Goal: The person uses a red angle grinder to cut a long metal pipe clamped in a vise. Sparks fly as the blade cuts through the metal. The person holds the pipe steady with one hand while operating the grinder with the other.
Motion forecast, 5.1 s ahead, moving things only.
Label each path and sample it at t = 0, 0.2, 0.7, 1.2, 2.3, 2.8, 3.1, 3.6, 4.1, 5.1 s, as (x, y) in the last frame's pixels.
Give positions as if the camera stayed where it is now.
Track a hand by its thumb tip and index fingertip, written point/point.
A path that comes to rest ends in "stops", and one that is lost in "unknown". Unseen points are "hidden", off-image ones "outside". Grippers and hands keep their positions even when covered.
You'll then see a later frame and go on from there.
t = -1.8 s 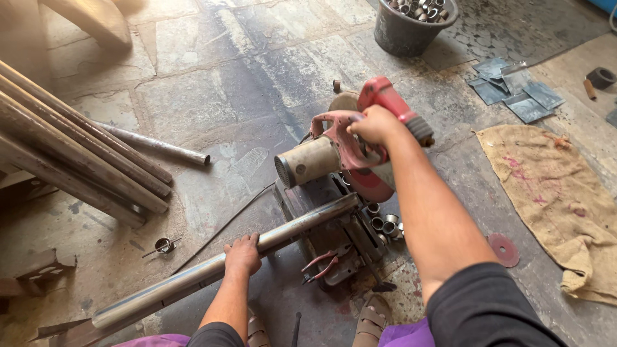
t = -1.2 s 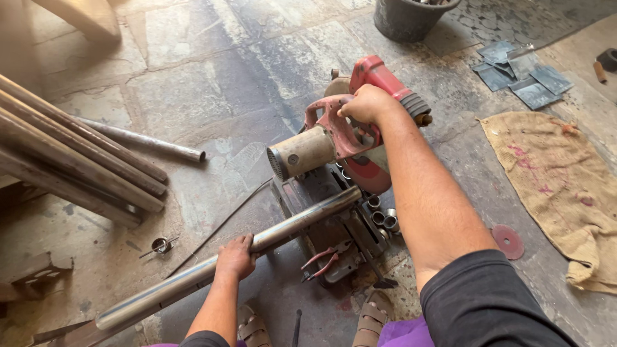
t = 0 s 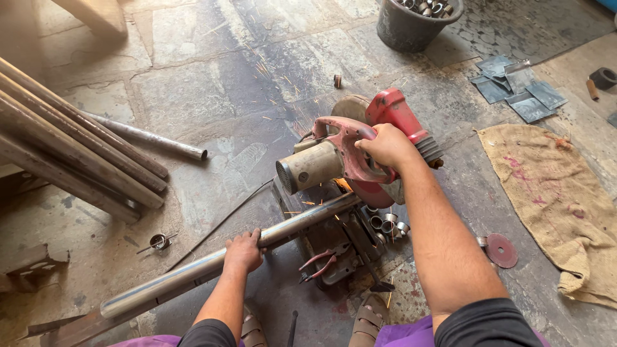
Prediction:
red chop saw: (355, 152) (355, 153) (355, 153) (356, 153) (356, 156) (356, 157) (357, 159) (357, 162) (358, 164) (359, 167)
right hand: (357, 146)/(363, 148) (358, 146)/(363, 148) (359, 152)/(363, 147) (359, 152)/(363, 148) (361, 155)/(366, 151) (362, 159)/(367, 154) (364, 160)/(369, 156) (364, 165)/(371, 161) (366, 168)/(372, 162) (367, 176)/(374, 163)

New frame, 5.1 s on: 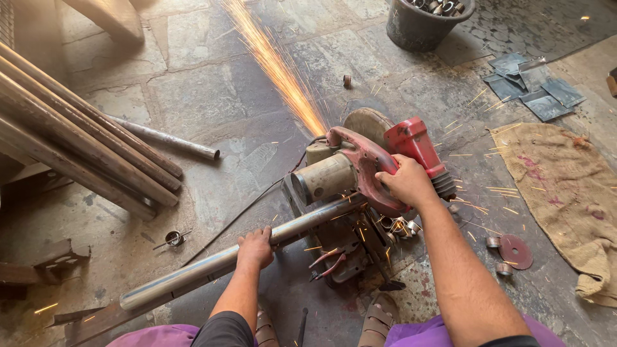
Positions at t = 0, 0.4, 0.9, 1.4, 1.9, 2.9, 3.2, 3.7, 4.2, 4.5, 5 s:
red chop saw: (369, 168) (369, 170) (370, 172) (370, 174) (368, 174) (367, 178) (363, 162) (363, 148) (369, 163) (367, 155) (361, 138)
right hand: (378, 177)/(385, 164) (378, 179)/(386, 167) (379, 182)/(386, 168) (379, 184)/(386, 168) (380, 186)/(387, 171) (380, 194)/(388, 176) (373, 165)/(377, 160) (365, 142)/(371, 138) (376, 171)/(381, 163) (373, 156)/(378, 151) (362, 128)/(368, 126)

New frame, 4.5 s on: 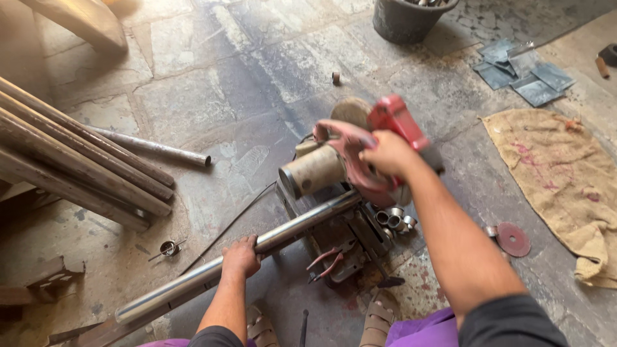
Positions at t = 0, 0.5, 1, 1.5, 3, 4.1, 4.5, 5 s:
red chop saw: (356, 156) (348, 139) (347, 139) (345, 138) (345, 135) (350, 142) (352, 147) (350, 148)
left hand: (259, 256)/(254, 236) (259, 258)/(253, 237) (266, 252)/(262, 231) (255, 257)/(251, 235) (246, 262)/(247, 238) (263, 250)/(252, 237) stops
right hand: (361, 158)/(366, 152) (349, 130)/(355, 127) (348, 130)/(354, 128) (345, 129)/(349, 127) (343, 126)/(350, 123) (354, 134)/(356, 135) (356, 145)/(357, 144) (353, 146)/(356, 144)

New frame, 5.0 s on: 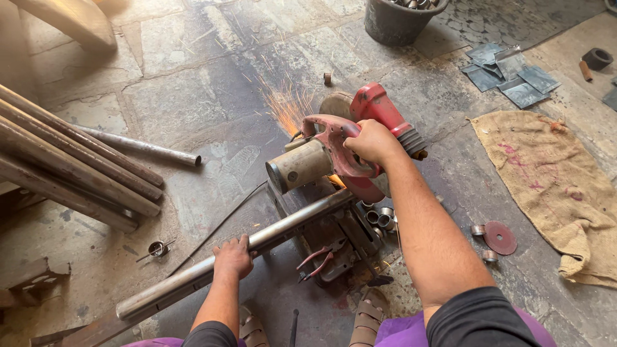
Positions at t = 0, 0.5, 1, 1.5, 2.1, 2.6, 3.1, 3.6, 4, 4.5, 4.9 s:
red chop saw: (344, 148) (343, 149) (343, 151) (344, 152) (344, 153) (345, 156) (346, 158) (347, 160) (347, 162) stops
right hand: (348, 146)/(350, 143) (347, 147)/(350, 146) (347, 148)/(349, 145) (348, 150)/(351, 146) (349, 152)/(352, 147) (350, 154)/(354, 149) (352, 160)/(358, 155) (354, 163)/(358, 157) (355, 166)/(360, 160) (357, 171)/(361, 160) (358, 174)/(363, 161)

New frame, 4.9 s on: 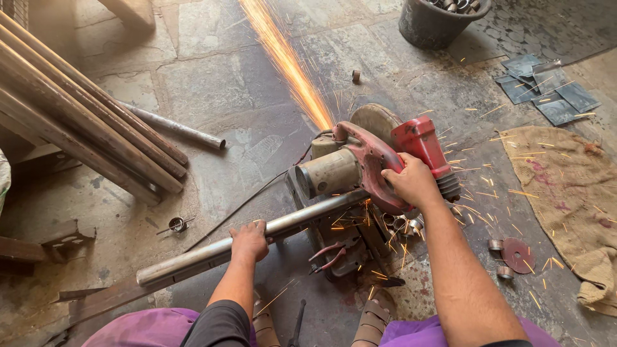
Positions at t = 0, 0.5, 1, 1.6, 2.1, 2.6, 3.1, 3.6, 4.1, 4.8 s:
red chop saw: (373, 164) (373, 165) (374, 167) (373, 168) (373, 169) (373, 174) (368, 143) (369, 128) stops
long shiny metal pipe: (253, 236) (251, 237) (251, 237) (250, 237) (251, 237) (248, 237) (252, 237) (252, 236) (290, 233) (264, 233)
left hand: (270, 239)/(263, 223) (270, 238)/(262, 224) (270, 238)/(262, 224) (270, 239)/(262, 224) (270, 238)/(262, 224) (270, 237)/(262, 224) (267, 242)/(261, 223) (263, 241)/(258, 221) (287, 243)/(294, 224) (275, 240)/(274, 218)
right hand: (384, 173)/(390, 161) (384, 176)/(391, 163) (385, 179)/(392, 166) (386, 181)/(392, 168) (386, 182)/(392, 169) (387, 192)/(394, 176) (374, 134)/(378, 133) (371, 115)/(376, 117) stops

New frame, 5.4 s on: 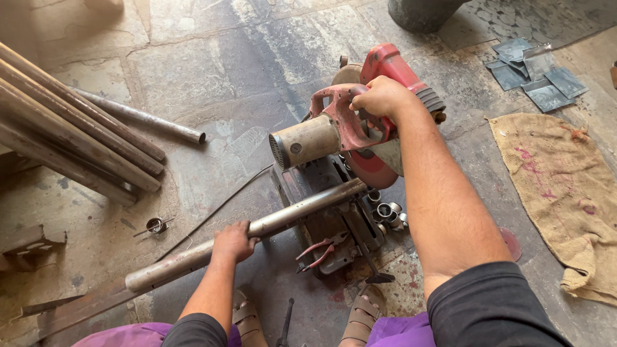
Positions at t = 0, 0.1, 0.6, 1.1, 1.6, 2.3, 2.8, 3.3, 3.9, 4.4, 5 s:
red chop saw: (353, 120) (352, 119) (354, 133) (354, 137) (354, 137) (353, 138) (354, 140) (357, 141) (357, 144) (358, 147) (358, 149)
right hand: (355, 108)/(359, 107) (355, 108)/(359, 108) (360, 127)/(362, 129) (362, 133)/(364, 134) (362, 133)/(365, 132) (362, 134)/(366, 134) (362, 137)/(366, 135) (364, 139)/(368, 139) (365, 144)/(370, 142) (366, 148)/(372, 147) (368, 155)/(372, 147)

